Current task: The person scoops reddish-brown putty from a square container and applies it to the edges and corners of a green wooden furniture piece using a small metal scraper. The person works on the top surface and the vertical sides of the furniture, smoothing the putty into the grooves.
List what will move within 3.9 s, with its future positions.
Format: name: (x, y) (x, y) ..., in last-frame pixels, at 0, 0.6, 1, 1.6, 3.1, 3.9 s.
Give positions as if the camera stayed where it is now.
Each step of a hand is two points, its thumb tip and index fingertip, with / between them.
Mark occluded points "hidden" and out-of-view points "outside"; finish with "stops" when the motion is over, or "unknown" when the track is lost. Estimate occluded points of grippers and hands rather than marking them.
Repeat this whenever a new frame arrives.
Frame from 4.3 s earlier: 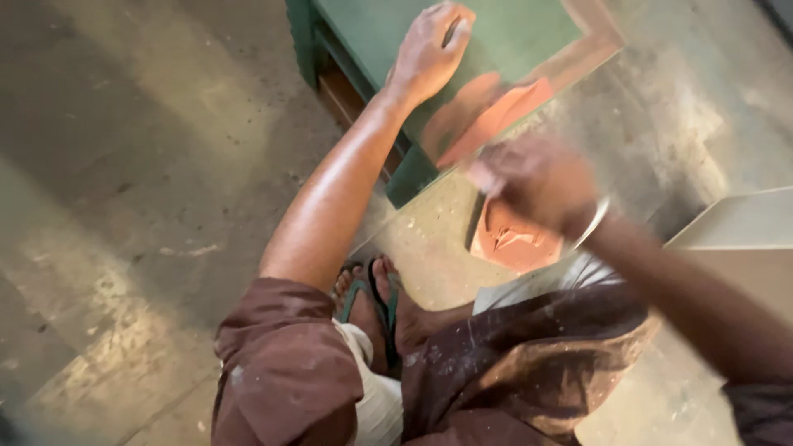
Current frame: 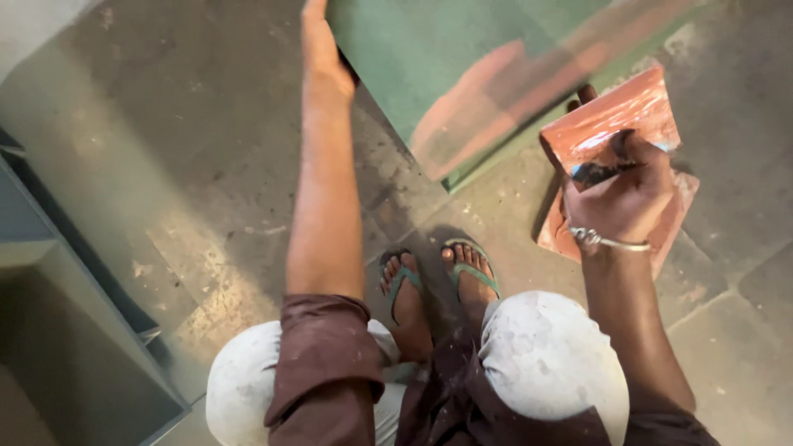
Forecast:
green wooden cabinet: (477, 68) (424, 34) (391, 75) (355, 27) stops
small metal putty scraper: (610, 130) outside outside (549, 17) (568, 6) (512, 17)
left hand: outside (342, 60)/(356, 56) (500, 161)/(518, 144) outside outside outside
right hand: (635, 141)/(630, 137) outside unknown

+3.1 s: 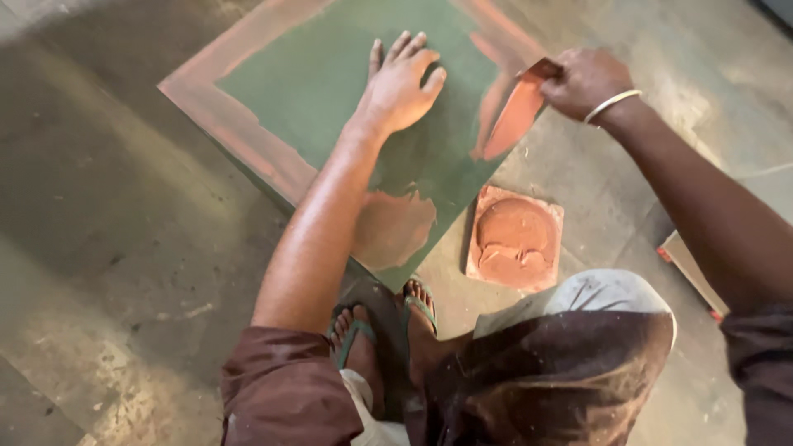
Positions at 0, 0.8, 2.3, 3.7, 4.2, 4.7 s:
small metal putty scraper: (520, 105) (496, 109) (410, 271) (480, 273) (479, 281) (530, 142)
left hand: (439, 77)/(433, 60) (434, 74)/(429, 75) (430, 68)/(414, 82) unknown
right hand: (544, 91)/(526, 83) (509, 139)/(488, 121) (436, 271)/(427, 259) (467, 285)/(464, 279) (473, 298)/(470, 291) (541, 157)/(543, 154)

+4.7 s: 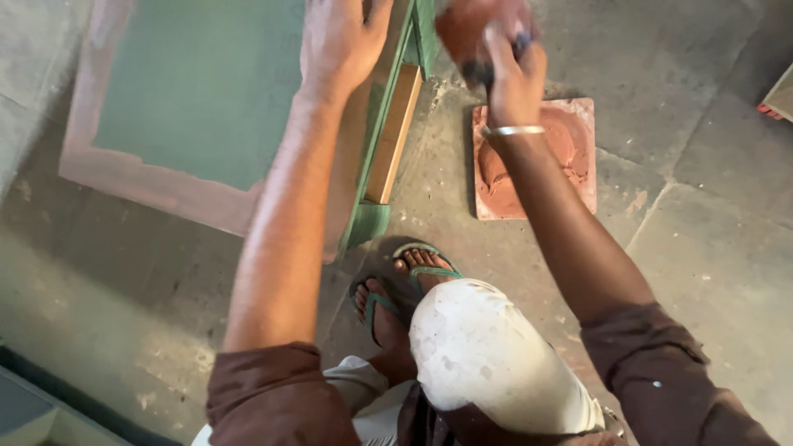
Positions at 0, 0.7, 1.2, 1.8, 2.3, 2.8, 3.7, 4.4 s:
small metal putty scraper: (477, 31) (435, 7) (446, 7) outside (424, 51) (440, 31) outside (436, 31)
right hand: (500, 47)/(504, 36) (426, 21)/(422, 12) (446, 30)/outside outside (445, 58)/(426, 31) unknown

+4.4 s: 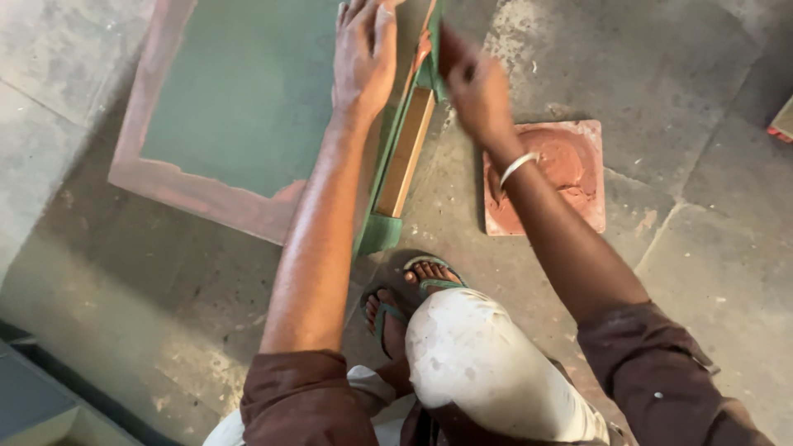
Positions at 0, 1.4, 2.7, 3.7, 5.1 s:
green wooden cabinet: (266, 105) (266, 105) (266, 105) (266, 105) (320, 113)
small metal putty scraper: (451, 52) (406, 136) (366, 209) (415, 154) (528, 175)
left hand: (384, 9)/outside (366, 43)/(375, 18) (351, 53)/(356, 49) (343, 51)/(353, 54) (448, 91)/(436, 71)
right hand: (451, 64)/(439, 48) (425, 154)/(404, 133) (381, 214)/(372, 214) (423, 159)/(412, 157) (538, 187)/(528, 176)

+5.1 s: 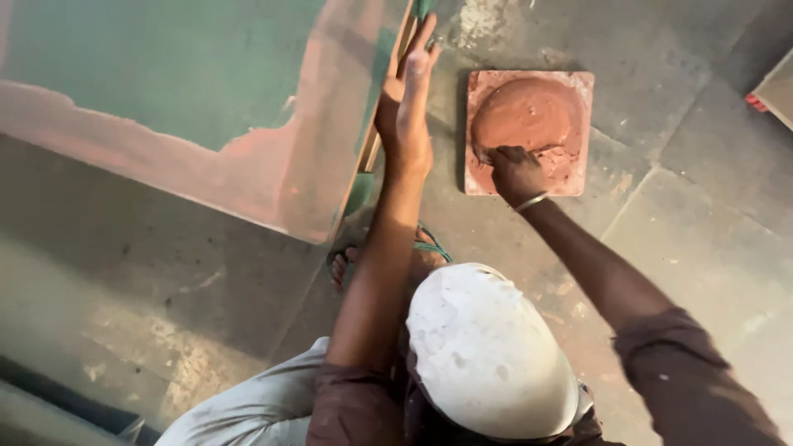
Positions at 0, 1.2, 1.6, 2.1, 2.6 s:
green wooden cabinet: (204, 87) (157, 70) (109, 70) (156, 93) (173, 58)
small metal putty scraper: (492, 156) (491, 137) (508, 143) hidden hidden
left hand: (414, 60)/(398, 21) (190, 160)/(204, 109) outside outside outside
right hand: (501, 171)/(492, 157) (506, 155)/(496, 139) (505, 155)/(499, 147) stops

